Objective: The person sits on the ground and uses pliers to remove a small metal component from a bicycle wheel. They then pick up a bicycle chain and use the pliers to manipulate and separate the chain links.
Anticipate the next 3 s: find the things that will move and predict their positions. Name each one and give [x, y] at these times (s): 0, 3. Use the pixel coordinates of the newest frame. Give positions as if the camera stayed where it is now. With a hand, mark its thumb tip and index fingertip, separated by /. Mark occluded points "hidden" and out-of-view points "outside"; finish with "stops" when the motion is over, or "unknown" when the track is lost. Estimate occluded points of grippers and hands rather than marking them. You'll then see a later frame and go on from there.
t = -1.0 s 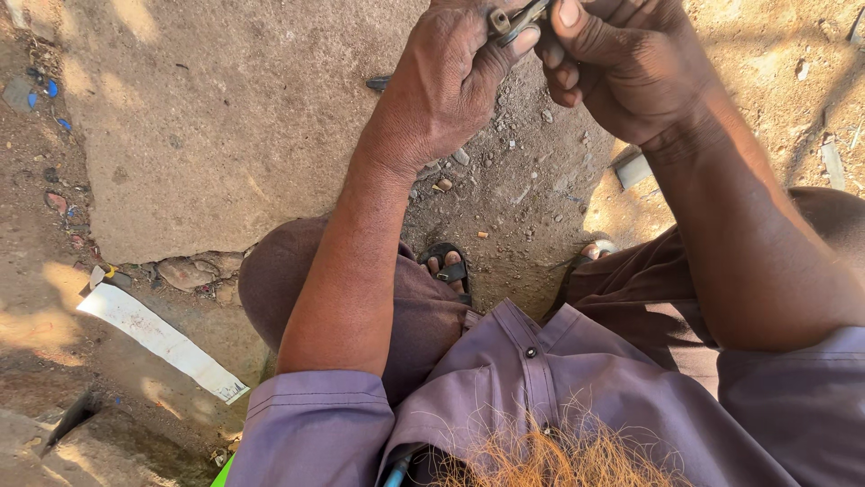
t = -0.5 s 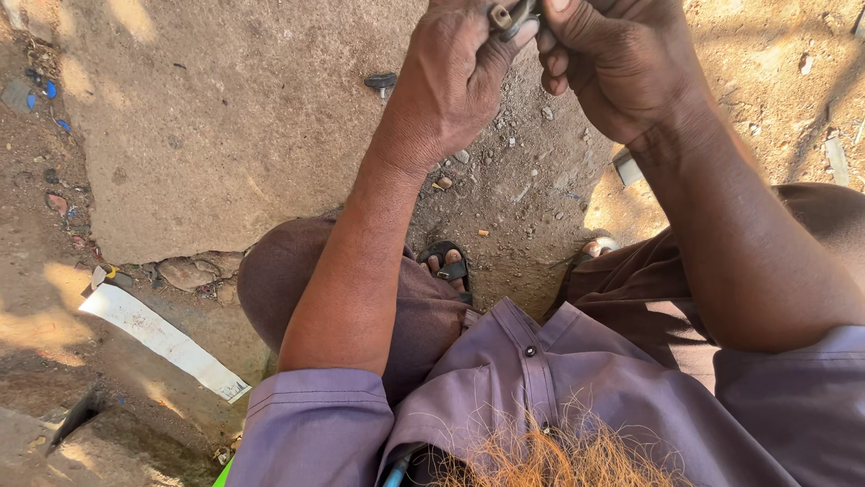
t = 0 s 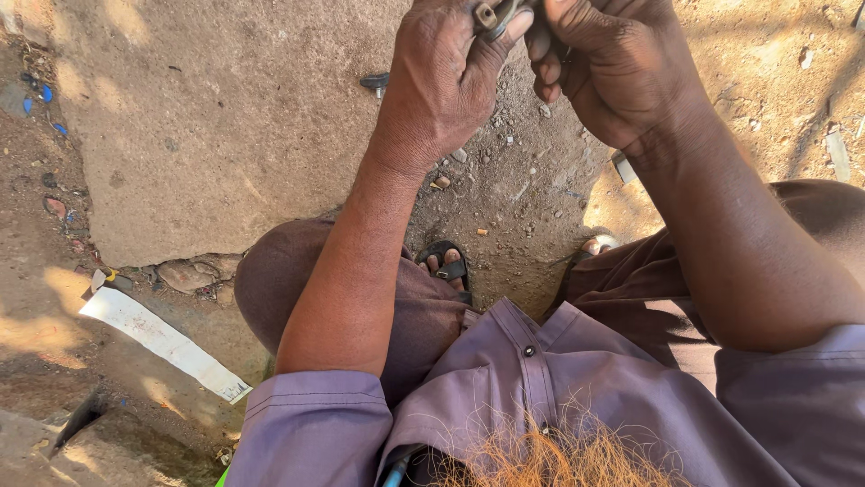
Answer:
small metal pliers: [507, 16] [472, 51]
left hand: [518, 25]/[514, 26] [510, 29]/[504, 48]
right hand: [559, 2]/[547, 27] [523, 47]/[521, 60]

